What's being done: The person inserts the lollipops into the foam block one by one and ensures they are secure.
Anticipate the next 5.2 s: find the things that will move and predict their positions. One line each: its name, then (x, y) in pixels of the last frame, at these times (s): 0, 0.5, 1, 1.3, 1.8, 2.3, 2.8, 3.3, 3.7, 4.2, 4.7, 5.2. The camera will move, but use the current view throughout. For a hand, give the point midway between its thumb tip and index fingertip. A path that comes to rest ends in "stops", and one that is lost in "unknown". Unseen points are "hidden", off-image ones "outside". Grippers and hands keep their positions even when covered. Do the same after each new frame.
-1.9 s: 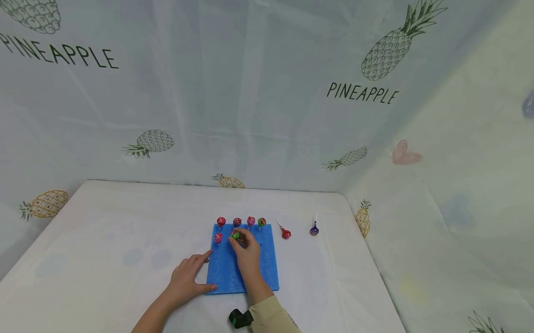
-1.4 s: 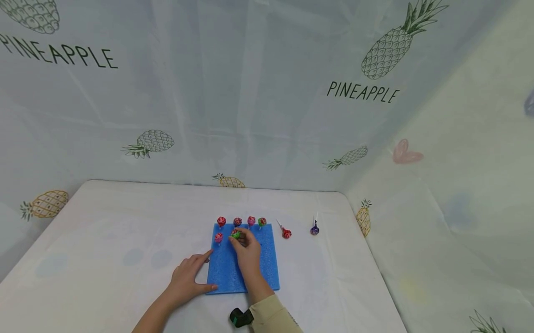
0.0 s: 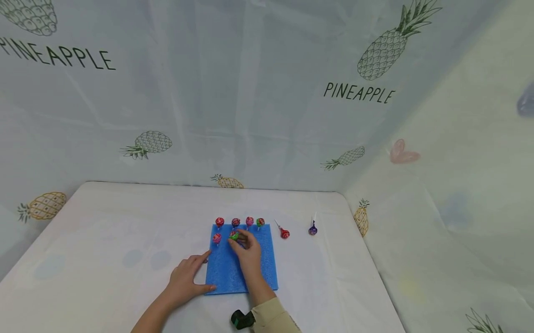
right hand: (233, 237) (244, 240) (263, 240) (278, 239) (288, 239) (286, 240) (284, 239) (283, 241) (283, 242) (284, 241) (288, 242) (289, 242)

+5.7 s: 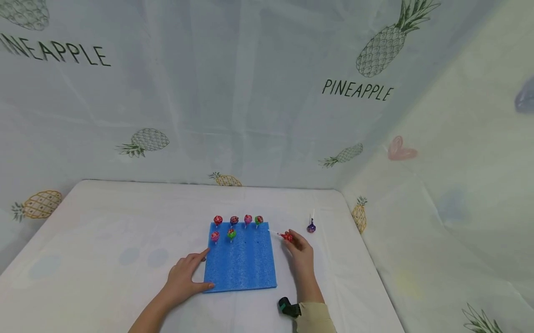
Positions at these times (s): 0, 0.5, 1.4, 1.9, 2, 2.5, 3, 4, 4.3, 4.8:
red lollipop: (288, 237) (280, 238) (265, 244) (264, 244) (264, 244) (260, 241) (255, 236) (248, 234) stops
right hand: (287, 239) (279, 240) (265, 246) (262, 248) (262, 248) (258, 244) (254, 238) (247, 235) stops

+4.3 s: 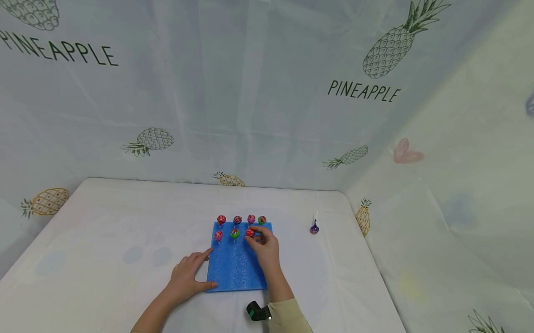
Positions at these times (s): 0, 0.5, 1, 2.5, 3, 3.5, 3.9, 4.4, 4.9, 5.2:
right hand: (248, 235) (247, 235) (247, 236) (280, 238) (300, 240) (315, 234) stops

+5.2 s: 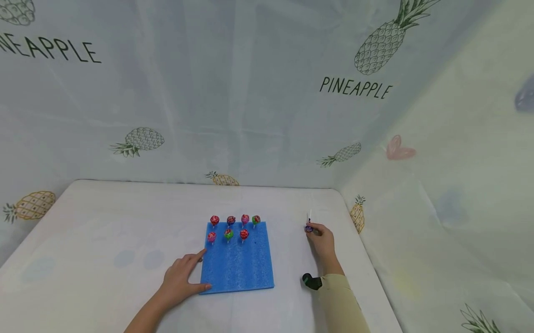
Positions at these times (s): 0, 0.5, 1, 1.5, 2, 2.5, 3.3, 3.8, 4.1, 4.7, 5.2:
purple lollipop: (309, 228) (309, 226) (308, 226) (307, 231) (305, 239) (299, 247) (288, 246) (280, 242) (276, 237) (277, 232) (271, 231)
right hand: (309, 232) (310, 230) (309, 231) (309, 234) (306, 241) (302, 248) (288, 250) (279, 245) (277, 240) (277, 235) (272, 231)

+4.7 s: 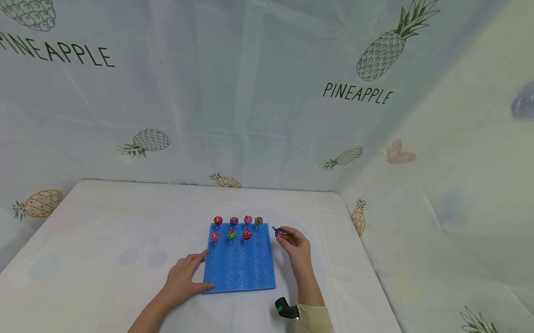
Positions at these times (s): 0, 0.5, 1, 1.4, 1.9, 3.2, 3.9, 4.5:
purple lollipop: (279, 232) (274, 232) (268, 231) (264, 231) (263, 232) (261, 233) stops
right hand: (280, 236) (274, 232) (267, 231) (263, 231) (262, 232) (260, 235) stops

